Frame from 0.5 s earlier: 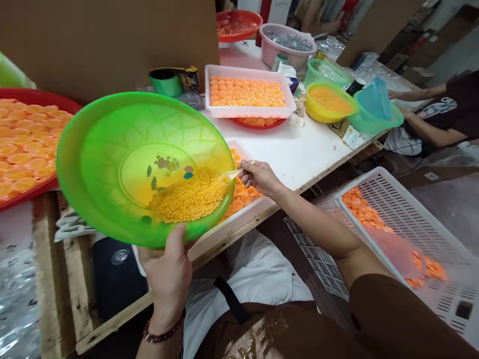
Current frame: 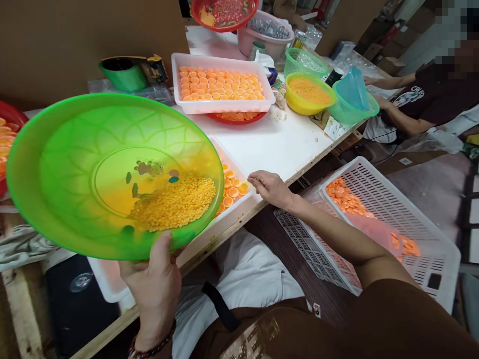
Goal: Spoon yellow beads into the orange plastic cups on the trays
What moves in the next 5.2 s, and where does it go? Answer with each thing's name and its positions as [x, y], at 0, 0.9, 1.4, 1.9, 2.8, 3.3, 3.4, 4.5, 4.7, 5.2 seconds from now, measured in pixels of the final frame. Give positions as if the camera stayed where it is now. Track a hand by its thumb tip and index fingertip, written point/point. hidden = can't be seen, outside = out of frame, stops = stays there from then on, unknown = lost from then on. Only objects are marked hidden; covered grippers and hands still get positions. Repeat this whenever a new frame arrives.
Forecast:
green plastic basin of yellow beads: [116, 177] [110, 178] [115, 175] [95, 180] [107, 178] [77, 182] [68, 183] [83, 178] [75, 178] [113, 173]
small cream plastic spoon: [249, 183] [213, 181] [241, 178] [202, 183] [209, 181] [220, 176] [227, 174] [226, 170] [230, 174] [206, 187]
left hand: [172, 226]/[153, 220] [160, 231]/[144, 225] [173, 225]/[150, 215] [150, 237]/[132, 229] [158, 236]/[141, 228] [152, 238]/[123, 228] [150, 238]/[119, 229] [153, 236]/[126, 225] [150, 235]/[119, 225] [161, 234]/[141, 222]
right hand: [249, 179]/[248, 183] [212, 168]/[215, 177] [241, 174]/[240, 178] [195, 175]/[201, 185] [205, 174]/[210, 182] [220, 160]/[225, 171] [225, 161]/[229, 171] [224, 157]/[228, 168] [226, 161]/[229, 168] [202, 179]/[209, 188]

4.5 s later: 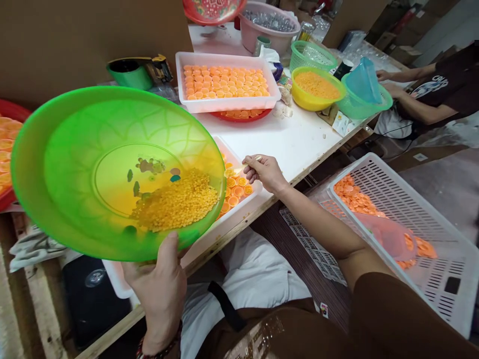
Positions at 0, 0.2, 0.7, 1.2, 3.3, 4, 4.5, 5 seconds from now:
green plastic basin of yellow beads: [118, 174] [111, 173] [143, 169] [111, 172] hidden [143, 182] [94, 177] [117, 173]
small cream plastic spoon: [242, 167] [245, 170] [223, 183] [246, 175] [234, 181] [229, 179] [240, 158] [228, 164]
left hand: [180, 227]/[154, 217] [177, 227]/[148, 218] [187, 226]/[167, 215] [177, 229]/[150, 219] unknown
right hand: [240, 154]/[243, 165] [242, 157]/[243, 164] [220, 174]/[225, 184] [245, 165]/[248, 173] [234, 166]/[239, 176] [226, 172]/[228, 180] [239, 149]/[240, 158] [230, 161]/[228, 166]

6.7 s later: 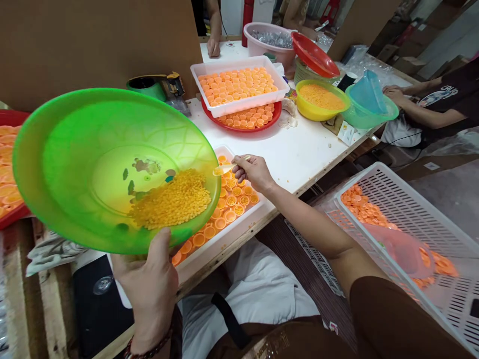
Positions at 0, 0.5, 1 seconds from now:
green plastic basin of yellow beads: [117, 171] [117, 167] [144, 157]
left hand: [171, 224]/[144, 214] [171, 223]/[146, 212] [183, 213]/[153, 197]

